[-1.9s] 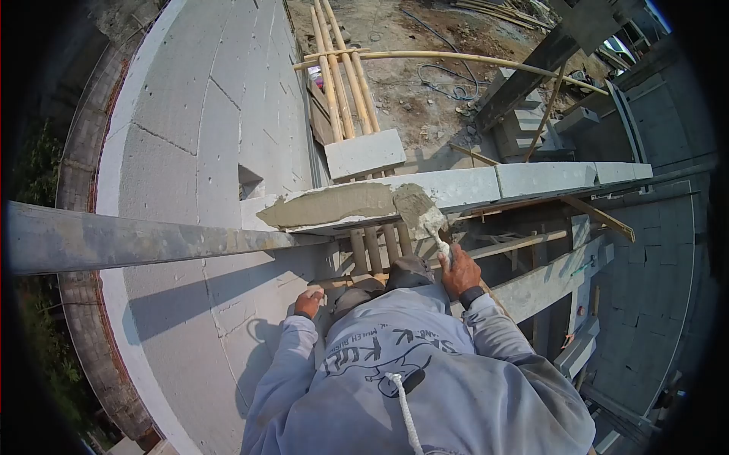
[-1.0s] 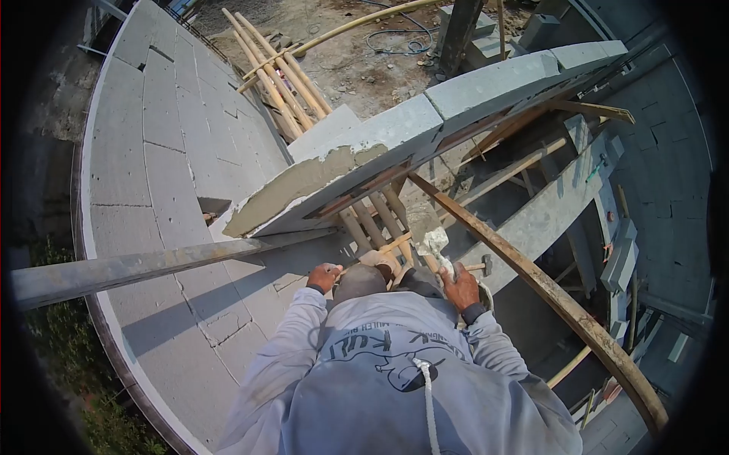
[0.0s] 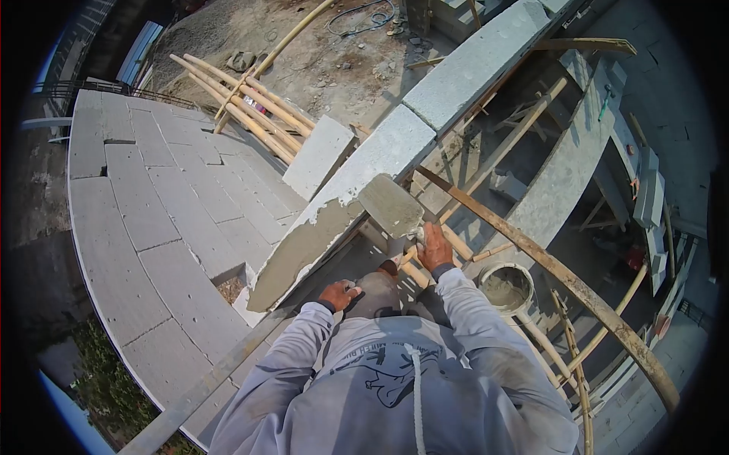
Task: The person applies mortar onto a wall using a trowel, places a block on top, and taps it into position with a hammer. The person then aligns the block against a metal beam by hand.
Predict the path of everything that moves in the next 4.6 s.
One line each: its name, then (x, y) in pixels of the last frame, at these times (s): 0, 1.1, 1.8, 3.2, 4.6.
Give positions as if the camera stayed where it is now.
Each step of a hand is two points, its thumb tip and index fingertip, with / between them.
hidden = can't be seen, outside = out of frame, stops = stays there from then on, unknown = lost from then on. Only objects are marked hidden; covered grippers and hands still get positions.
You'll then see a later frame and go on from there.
mortar trowel with wooden handle: (403, 218) (494, 303) (509, 282) (510, 341) (413, 185)
left hand: (358, 290)/(352, 287) (469, 320)/(464, 310) (474, 311)/(467, 302) (462, 309)/(447, 299) (346, 297)/(346, 293)
right hand: (420, 246)/(426, 231) (484, 300)/(480, 300) (499, 282)/(496, 279) (512, 353)/(507, 345) (448, 231)/(448, 212)

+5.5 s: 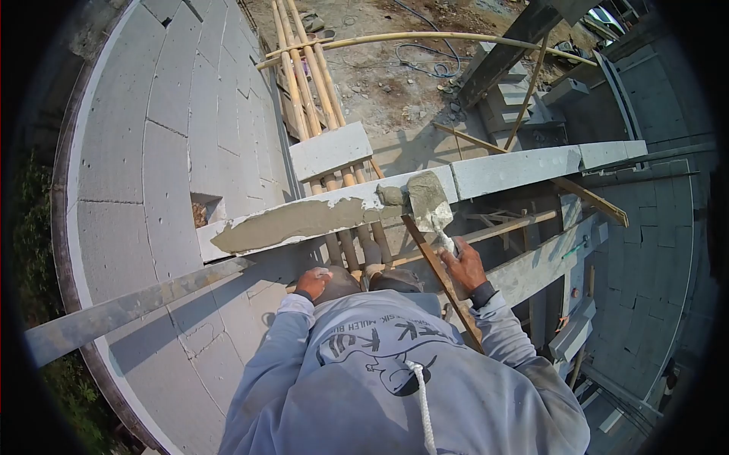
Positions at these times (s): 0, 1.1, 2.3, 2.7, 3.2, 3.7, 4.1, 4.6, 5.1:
mortar trowel with wooden handle: (434, 216) (387, 226) (328, 248) (273, 243) (243, 203) (198, 218) (166, 214) (140, 208) (162, 189)
left hand: (331, 275)/(327, 273) (303, 282)/(302, 279) (281, 295)/(281, 294) (263, 307)/(264, 306) (268, 312)/(269, 313) (280, 337)/(283, 339) (270, 329)/(273, 330) (275, 323)/(277, 325) (273, 310)/(274, 311)
right hand: (443, 250)/(450, 247) (394, 250)/(403, 252) (339, 270)/(348, 273) (289, 269)/(295, 268) (277, 199)/(279, 182) (213, 181)/(211, 181) (178, 179)/(176, 179) (153, 176)/(148, 174) (196, 158)/(191, 151)

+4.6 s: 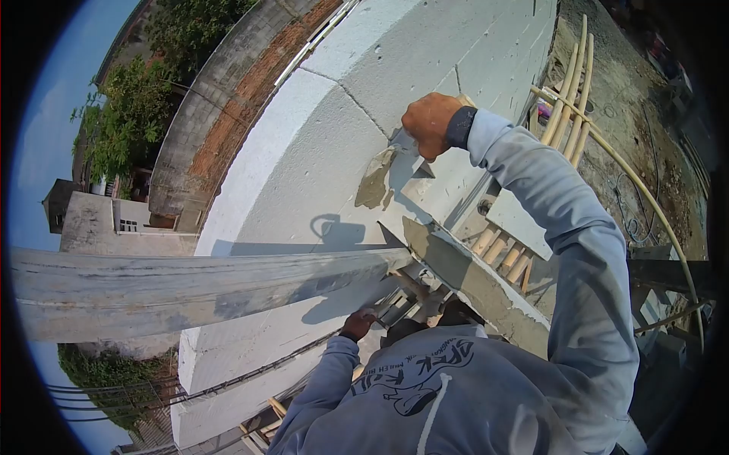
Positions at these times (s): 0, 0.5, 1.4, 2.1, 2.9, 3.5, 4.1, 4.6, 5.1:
mortar trowel with wooden handle: (393, 154) (435, 170) (527, 256) (405, 424) (422, 395) (413, 396) (430, 394) (450, 389) (476, 318)
left hand: (375, 315)/(372, 312) (386, 309)/(383, 305) (377, 308)/(376, 303) (433, 353)/(433, 343) (431, 341)/(429, 335) (432, 343)/(430, 338) (431, 362)/(430, 355) (427, 360)/(424, 352) (404, 316)/(401, 309)
right hand: (436, 147)/(431, 136) (491, 191)/(493, 180) (513, 312)/(532, 309) (391, 425)/(395, 428) (417, 398)/(413, 400) (404, 392)/(401, 393) (395, 405)/(397, 409) (433, 399)/(443, 398) (488, 347)/(505, 339)

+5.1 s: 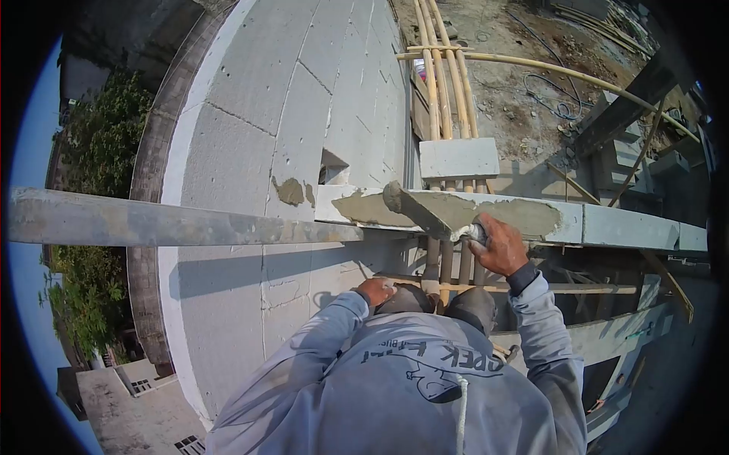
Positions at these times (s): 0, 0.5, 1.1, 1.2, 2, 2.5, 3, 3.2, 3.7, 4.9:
mortar trowel with wooden handle: (439, 223) (353, 193) (341, 186) (341, 188) (356, 179) (358, 183) (323, 175) (310, 169) (281, 161) (371, 118)
left hand: (394, 290)/(390, 288) (360, 315)/(359, 316) (380, 291)/(376, 292) (378, 298)/(375, 299) (371, 296)/(370, 297) (372, 290)/(371, 293) (371, 304)/(371, 309) (374, 310)/(374, 316) (371, 298)/(369, 297) (330, 226)/(340, 236)
right hand: (474, 242)/(481, 220) (384, 181)/(376, 171) (355, 168)/(359, 168) (357, 171)/(362, 171) (395, 147)/(386, 147) (392, 188)/(393, 176) (357, 167)/(356, 159) (334, 148)/(334, 148) (296, 138)/(293, 139) (364, 119)/(363, 127)

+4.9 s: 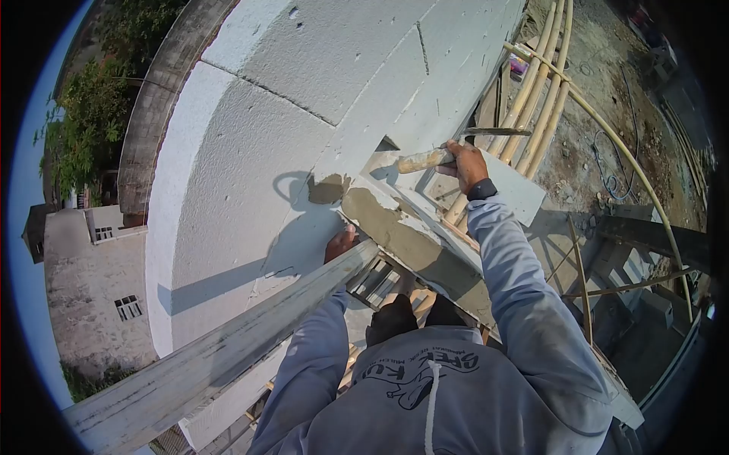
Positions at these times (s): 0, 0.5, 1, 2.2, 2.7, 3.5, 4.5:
mortar trowel with wooden handle: (458, 143) (434, 142) (434, 146) (432, 117) (422, 121) (427, 126) (405, 192)
left hand: (351, 229)/(355, 237) (347, 221)/(357, 232) stops
right hand: (451, 140)/(444, 145) (423, 151)/(420, 157) (424, 153)/(422, 160) (419, 119)/(416, 129) (411, 128)/(413, 135) (417, 129)/(418, 139) (431, 191)/(435, 187)

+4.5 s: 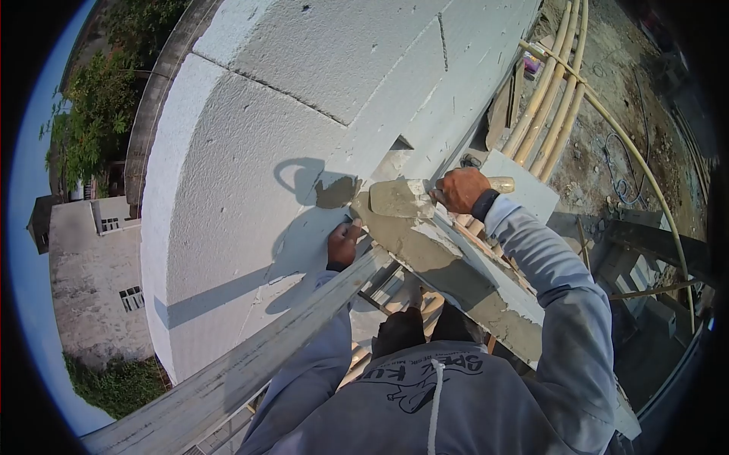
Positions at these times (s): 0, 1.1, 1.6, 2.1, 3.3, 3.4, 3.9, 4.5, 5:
mortar trowel with wooden handle: (419, 197) (490, 195) (418, 224) (499, 300) (338, 329) (338, 325) (309, 364) (341, 407) (376, 403)
left hand: (359, 220)/(359, 235) (358, 224)/(358, 236) (362, 281)/(354, 286) (349, 294)/(345, 292) (183, 389)/(174, 391) (208, 400)/(199, 406) (377, 402)/(388, 399) (404, 417)/(416, 410) (385, 406)/(390, 398)
right hand: (447, 196)/(451, 192) (500, 220)/(509, 216) (445, 238)/(448, 224) (514, 323)/(526, 316) (347, 333)/(349, 319) (349, 329)/(352, 313) (317, 367)/(312, 354) (339, 404)/(335, 398) (371, 398)/(373, 395)

